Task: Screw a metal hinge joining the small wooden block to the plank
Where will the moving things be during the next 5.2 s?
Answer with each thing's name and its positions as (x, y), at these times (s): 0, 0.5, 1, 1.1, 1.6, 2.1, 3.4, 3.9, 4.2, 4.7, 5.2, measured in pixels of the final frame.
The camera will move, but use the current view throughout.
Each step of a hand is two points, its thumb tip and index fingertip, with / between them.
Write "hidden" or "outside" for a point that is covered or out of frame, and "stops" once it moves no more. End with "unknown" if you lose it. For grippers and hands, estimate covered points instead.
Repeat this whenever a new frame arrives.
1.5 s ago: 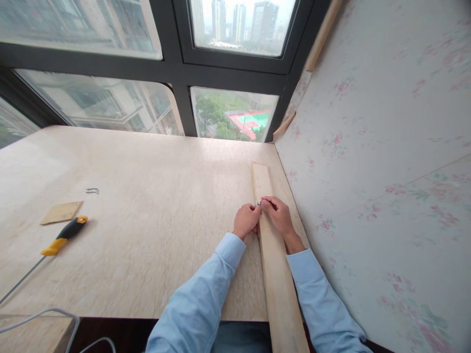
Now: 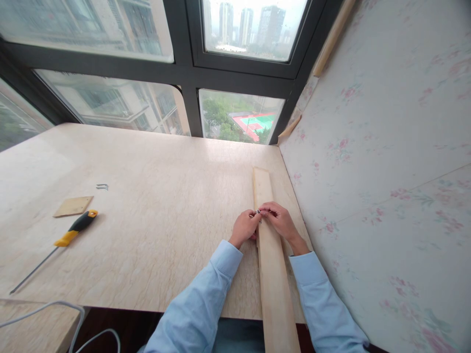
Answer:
yellow and black screwdriver: (65, 240) (65, 240) (65, 240) (65, 240) (65, 240) (65, 240) (51, 248) (53, 247) (110, 218) (264, 204) (293, 192)
right hand: (262, 211)/(259, 210) (263, 211)/(259, 212) (264, 210)/(259, 211) (264, 210)/(259, 211) (262, 211)/(261, 212) (264, 208)/(261, 209) (86, 227)/(78, 228) (95, 234)/(83, 234) (139, 207)/(143, 195) (280, 179)/(268, 178) (297, 190)/(313, 169)

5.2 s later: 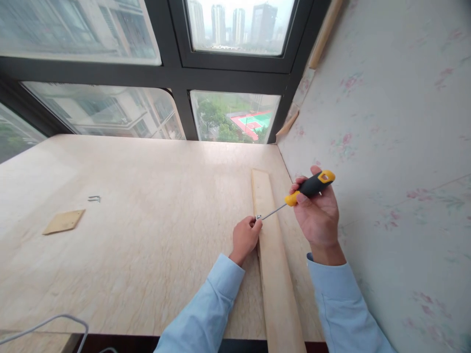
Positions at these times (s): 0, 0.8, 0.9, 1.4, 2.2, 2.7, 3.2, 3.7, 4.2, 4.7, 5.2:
yellow and black screwdriver: (294, 199) (282, 199) (281, 200) (280, 201) (283, 200) (282, 201) (282, 202) stops
right hand: (298, 196)/(315, 171) (284, 200)/(298, 177) (282, 201)/(296, 178) (278, 201)/(289, 188) (277, 205)/(285, 187) (278, 204)/(286, 188) (278, 204)/(293, 183) (278, 205)/(291, 184) (281, 205)/(291, 185) (282, 206)/(291, 185) (284, 205)/(298, 184)

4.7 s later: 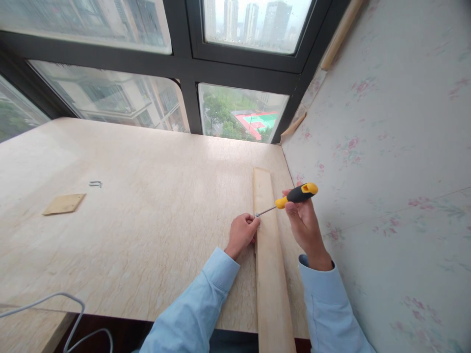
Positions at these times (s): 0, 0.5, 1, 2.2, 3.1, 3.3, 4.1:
yellow and black screwdriver: (283, 202) (285, 203) (285, 203) (284, 204) (280, 203) (283, 203) (294, 202)
right hand: (283, 204)/(293, 184) (284, 204)/(300, 184) (285, 204)/(301, 182) (279, 205)/(295, 186) (281, 206)/(289, 188) (279, 205)/(291, 195) (299, 198)/(307, 193)

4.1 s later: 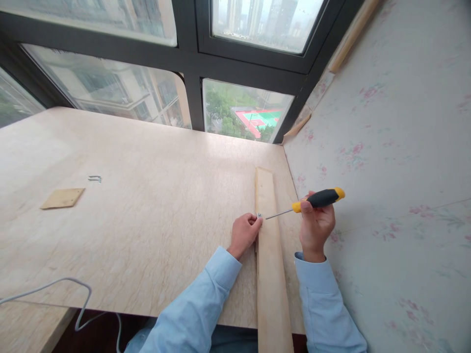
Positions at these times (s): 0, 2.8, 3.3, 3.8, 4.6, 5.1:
yellow and black screwdriver: (300, 206) hidden hidden (289, 217) stops
small metal screw: hidden (101, 182) (125, 189) (184, 199) (264, 218) (260, 223)
right hand: (303, 201)/(310, 196) (108, 188)/(104, 191) (122, 187)/(116, 184) (180, 202)/(174, 202) (265, 218)/(265, 213) (264, 224)/(259, 222)

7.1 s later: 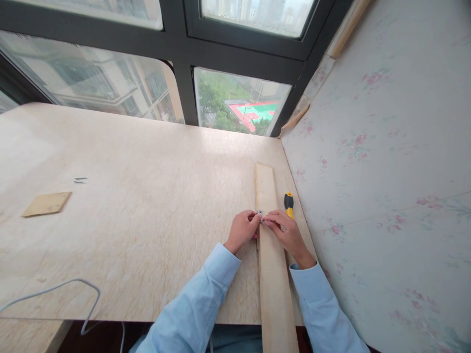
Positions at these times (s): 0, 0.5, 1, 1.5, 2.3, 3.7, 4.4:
yellow and black screwdriver: (290, 212) (290, 212) (290, 212) (289, 214) (310, 210) (299, 212) (294, 210)
right hand: (266, 221)/(262, 220) (265, 220)/(266, 224) (277, 214)/(276, 218) (286, 214)/(287, 217) (307, 215)/(307, 205) (295, 218)/(297, 208) (296, 215)/(294, 202)

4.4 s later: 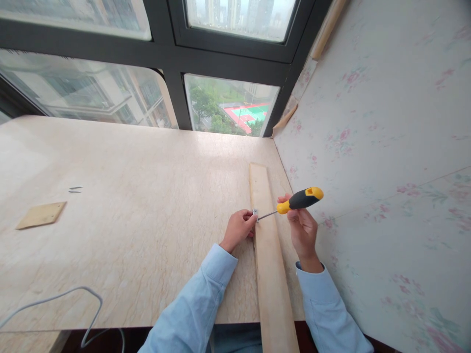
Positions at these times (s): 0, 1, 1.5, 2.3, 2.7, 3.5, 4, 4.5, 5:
yellow and black screwdriver: (286, 206) (283, 213) (279, 215) (277, 213) (278, 211) (277, 212) (277, 215) (281, 215) (283, 214)
right hand: (288, 211)/(286, 198) (276, 209)/(302, 179) (274, 213)/(300, 182) (278, 211)/(301, 185) (284, 213)/(301, 185) (275, 210)/(298, 185) (277, 214)/(302, 186) stops

